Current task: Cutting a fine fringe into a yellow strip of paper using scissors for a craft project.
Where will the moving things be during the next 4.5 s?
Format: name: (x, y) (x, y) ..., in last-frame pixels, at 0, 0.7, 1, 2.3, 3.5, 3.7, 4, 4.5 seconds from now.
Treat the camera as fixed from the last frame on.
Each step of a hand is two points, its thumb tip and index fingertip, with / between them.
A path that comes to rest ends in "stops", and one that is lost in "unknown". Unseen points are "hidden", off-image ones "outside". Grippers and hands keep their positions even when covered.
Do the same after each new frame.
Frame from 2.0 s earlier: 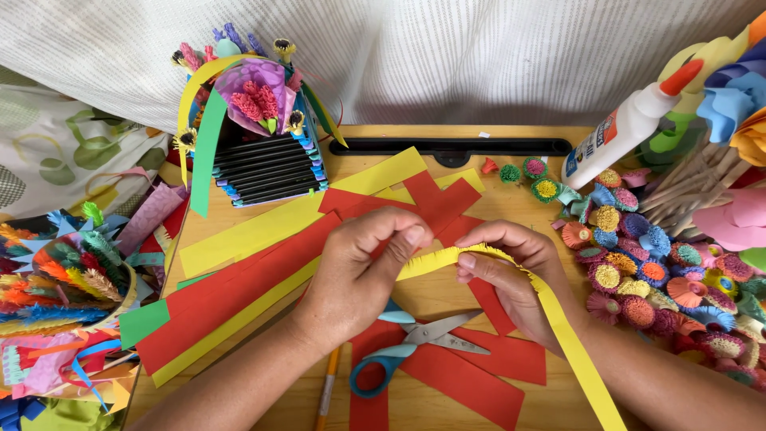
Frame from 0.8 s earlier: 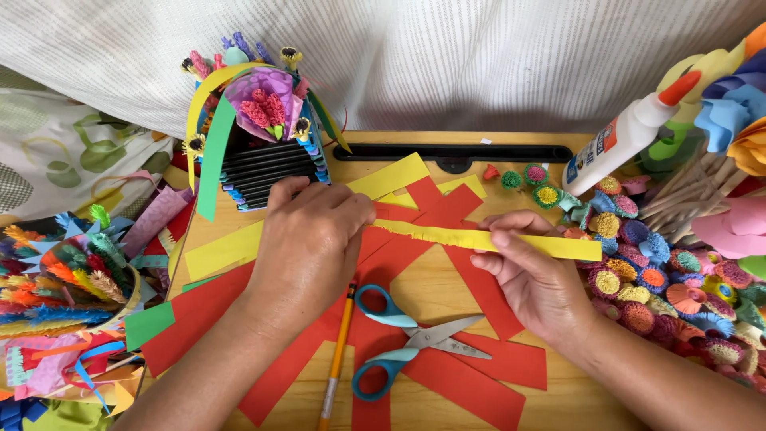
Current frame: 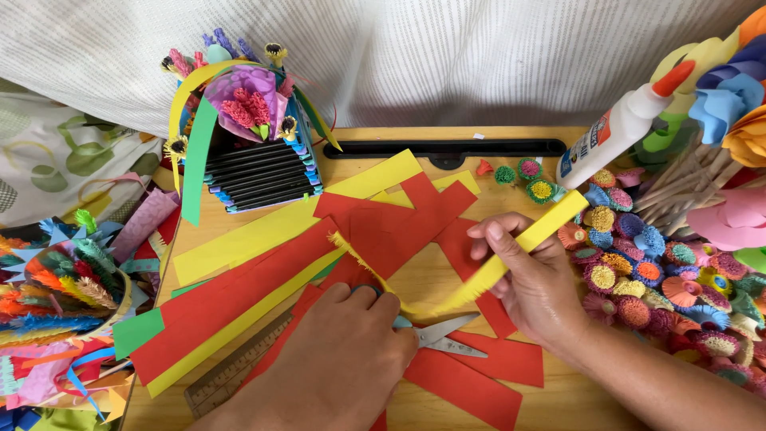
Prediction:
fringed yellow paper strip: (455, 300) (448, 234) (447, 232) (460, 208) (487, 226) (483, 229) stops
teal-handled scissors: (423, 338) (421, 338) (426, 335) (453, 231) (478, 285) stops
left hand: (392, 357)/(386, 359) (381, 358)/(382, 345) (398, 350)/(399, 340) (435, 283)/(445, 234) (493, 339)/(454, 318) (492, 337)/(455, 317) (493, 338)/(458, 313) (474, 341)/(458, 312)
right hand: (492, 228)/(477, 238) (483, 240)/(486, 222) (484, 236)/(488, 224) (504, 219)/(501, 202) (514, 237)/(518, 220) (509, 242)/(515, 224) (506, 245)/(515, 228) (504, 246)/(512, 231)

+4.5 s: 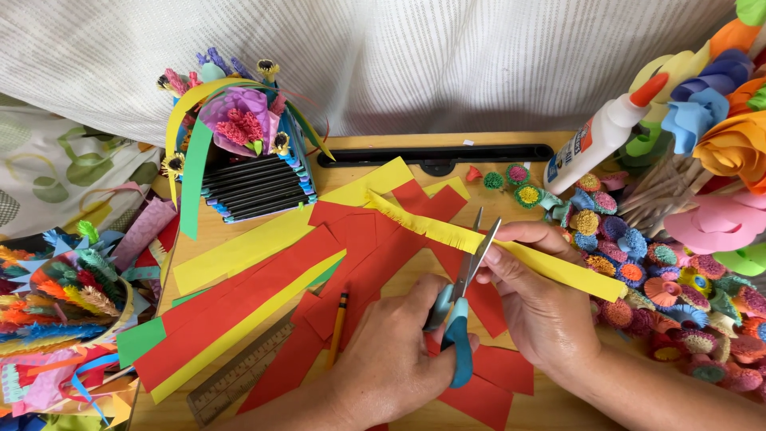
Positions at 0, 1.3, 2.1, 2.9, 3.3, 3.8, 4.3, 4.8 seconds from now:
left hand: (464, 344)/(448, 316) (453, 347)/(451, 325) (455, 348)/(453, 327) (440, 345)/(447, 324) (446, 341)/(454, 318) (447, 343)/(453, 321) (454, 349)/(451, 329) (455, 349)/(456, 324)

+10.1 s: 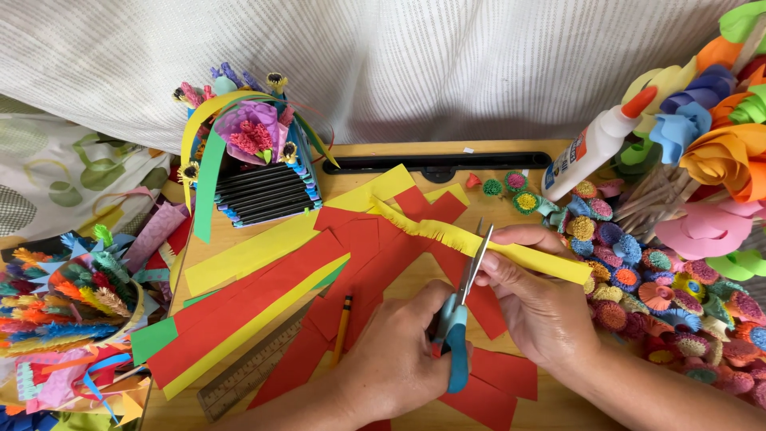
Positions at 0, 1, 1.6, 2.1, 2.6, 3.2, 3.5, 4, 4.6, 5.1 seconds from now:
left hand: (459, 353)/(456, 327) (452, 346)/(459, 318) (449, 348)/(452, 321) (453, 347)/(456, 318) (458, 353)/(461, 320) (466, 350)/(460, 323) (464, 354)/(455, 327) (468, 352)/(457, 327) (454, 346)/(460, 315) (448, 343)/(459, 310)

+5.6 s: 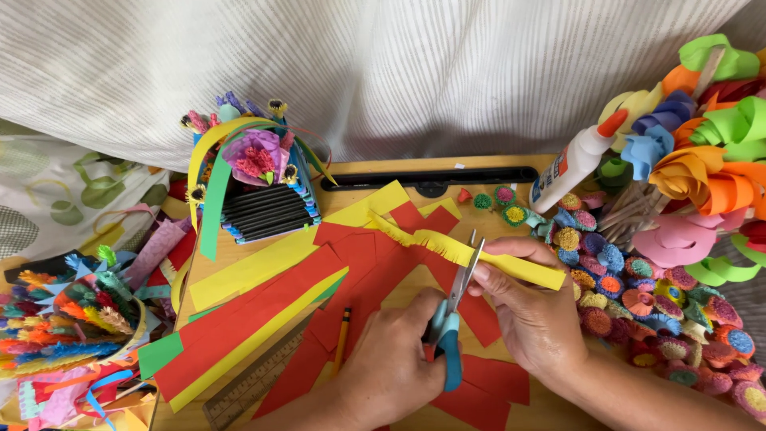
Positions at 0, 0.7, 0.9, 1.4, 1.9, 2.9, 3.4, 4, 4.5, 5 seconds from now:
left hand: (441, 351)/(450, 323) (456, 360)/(456, 329) (444, 354)/(451, 325) (453, 362)/(466, 316) (463, 360)/(447, 334) (456, 360)/(452, 337) (456, 361)/(452, 336) (442, 358)/(448, 329) (440, 358)/(444, 334) (457, 363)/(446, 340)

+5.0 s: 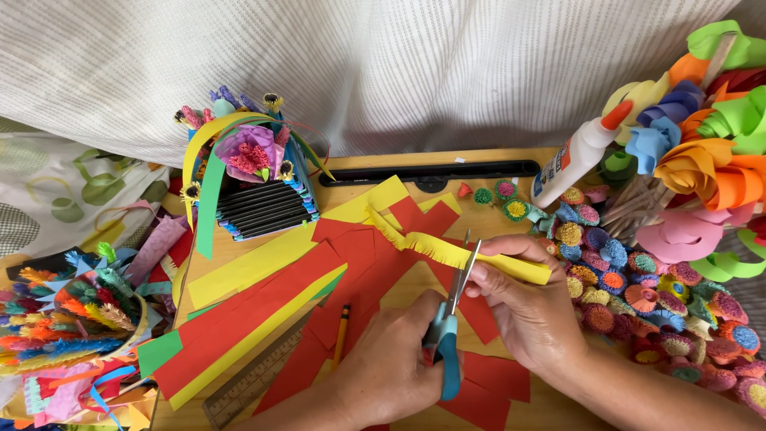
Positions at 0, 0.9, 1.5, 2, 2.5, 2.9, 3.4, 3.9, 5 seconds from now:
left hand: (457, 361)/(446, 337) (451, 359)/(446, 334) (446, 356)/(449, 332) (436, 355)/(444, 326) (446, 355)/(448, 329) (440, 357)/(445, 327) (443, 359)/(447, 330) (452, 359)/(444, 336) (437, 355)/(444, 325)

